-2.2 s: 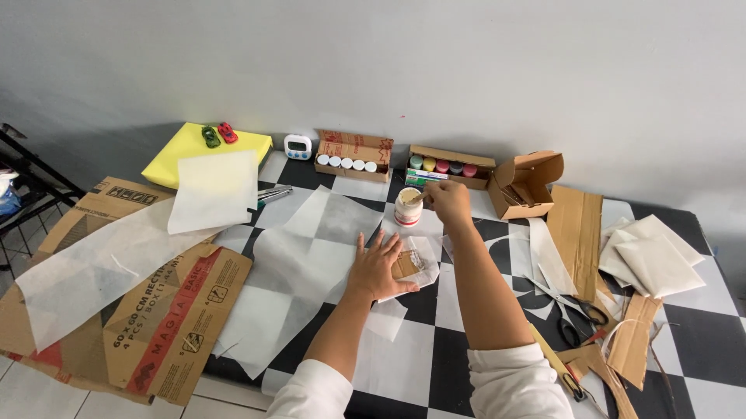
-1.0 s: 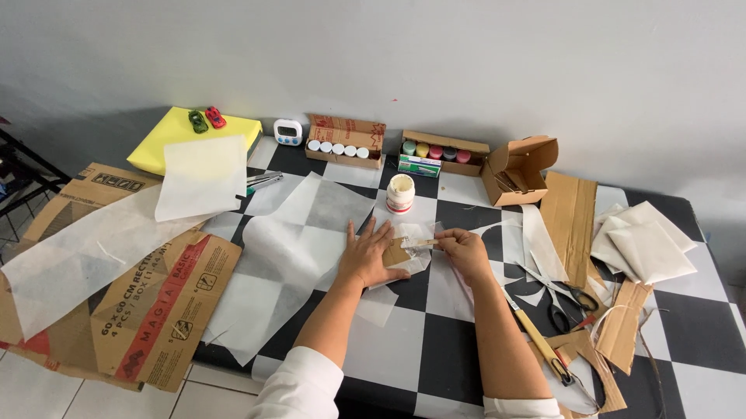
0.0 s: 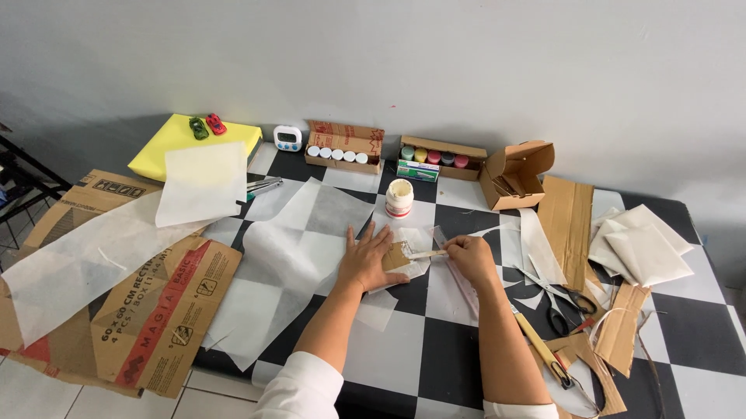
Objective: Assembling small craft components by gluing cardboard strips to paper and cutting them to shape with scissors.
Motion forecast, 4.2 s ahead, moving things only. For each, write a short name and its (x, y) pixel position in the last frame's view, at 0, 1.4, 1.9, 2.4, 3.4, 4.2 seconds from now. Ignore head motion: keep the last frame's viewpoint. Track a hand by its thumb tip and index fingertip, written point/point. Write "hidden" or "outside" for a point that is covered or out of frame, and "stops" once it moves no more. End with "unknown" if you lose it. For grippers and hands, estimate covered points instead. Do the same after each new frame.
wooden glue stick: (429, 254) (404, 190) stops
cardboard square on white paper: (401, 255) (402, 257) (406, 256) (411, 255) (412, 258) (403, 277)
black-handled scissors: (552, 294) (556, 300) (494, 298) (455, 295) (455, 299) (456, 301)
left hand: (412, 280)/(392, 235) (414, 288)/(400, 229) (413, 284)/(402, 226) (419, 283)/(406, 226) (420, 284)/(402, 230) (404, 257)/(388, 215)
right hand: (453, 251)/(445, 247) (560, 324)/(565, 301) (491, 317)/(495, 284) (442, 313)/(460, 297) (445, 317)/(457, 301) (447, 317)/(459, 301)

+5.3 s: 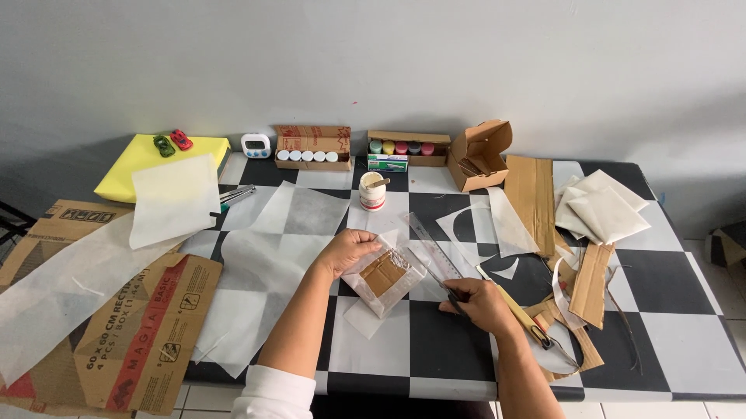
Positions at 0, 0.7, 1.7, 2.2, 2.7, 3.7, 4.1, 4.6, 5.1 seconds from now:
cardboard square on white paper: (384, 275) (395, 282) (403, 286) (403, 287) (403, 289) (388, 262) stops
black-handled scissors: (445, 290) (446, 287) (451, 288) (451, 287) (451, 286) (489, 247) stops
clear plastic ruler: (435, 250) (435, 250) (435, 250) (435, 250) (435, 250) (435, 250) (443, 231) (441, 257) (437, 280)
left hand: (382, 246)/(386, 242) (394, 254)/(398, 252) (402, 256)/(407, 252) (403, 257)/(408, 254) (403, 258)/(407, 254) (399, 278)/(384, 242) (401, 276)/(384, 238) (401, 271)/(379, 235) (400, 269)/(379, 235)
right hand: (442, 307)/(446, 285) (441, 307)/(445, 286) (441, 309)/(448, 282) (440, 307)/(446, 284) (442, 306)/(446, 287) (491, 256)/(496, 238) (449, 250)/(450, 249) (449, 263)/(445, 254) (430, 272)/(426, 261)

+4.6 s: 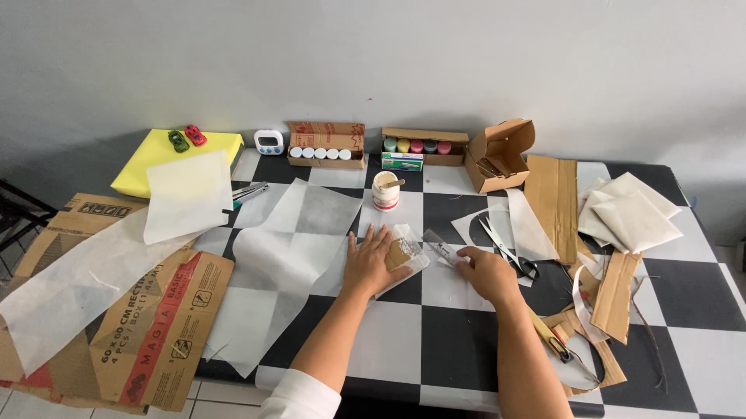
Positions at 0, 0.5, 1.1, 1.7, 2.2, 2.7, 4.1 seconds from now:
clear plastic ruler: (455, 260) (449, 283) (428, 276) (452, 259) (448, 248) (448, 250) (484, 268)
right hand: (462, 266)/(459, 256) (442, 275)/(438, 263) (433, 280)/(426, 272) (451, 264)/(435, 249) (429, 243)/(420, 236) (418, 243)/(411, 237) (456, 274)/(450, 263)

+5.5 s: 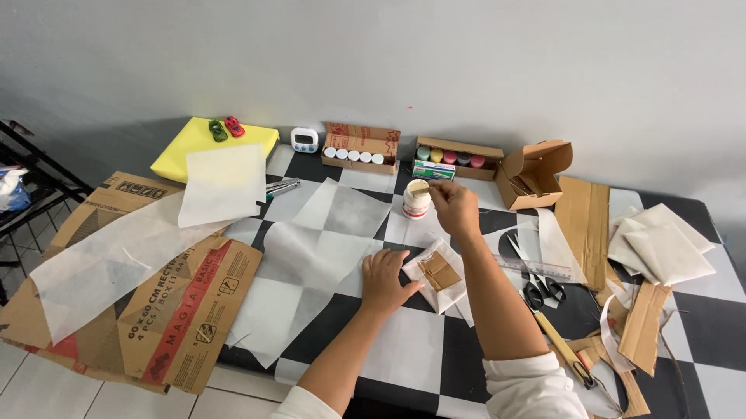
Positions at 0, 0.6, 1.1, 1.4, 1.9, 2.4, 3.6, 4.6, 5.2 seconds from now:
wooden glue stick: (423, 190) (453, 254) (441, 264) (441, 268) (443, 268) (442, 265) (438, 271) (453, 248) (442, 248)
left hand: (417, 283)/(406, 252) (428, 274)/(408, 251) (427, 275)/(410, 256) (428, 275)/(411, 255) (428, 288)/(416, 260) (421, 290)/(417, 264) (408, 265)/(412, 244) (409, 265)/(416, 259) (409, 265)/(415, 261)
right hand: (432, 189)/(430, 184) (477, 267)/(470, 259) (460, 274)/(454, 267) (457, 274)/(451, 268) (458, 276)/(453, 270) (457, 275)/(454, 270) (455, 287)/(449, 284) (465, 256)/(461, 248) (452, 259)/(448, 254)

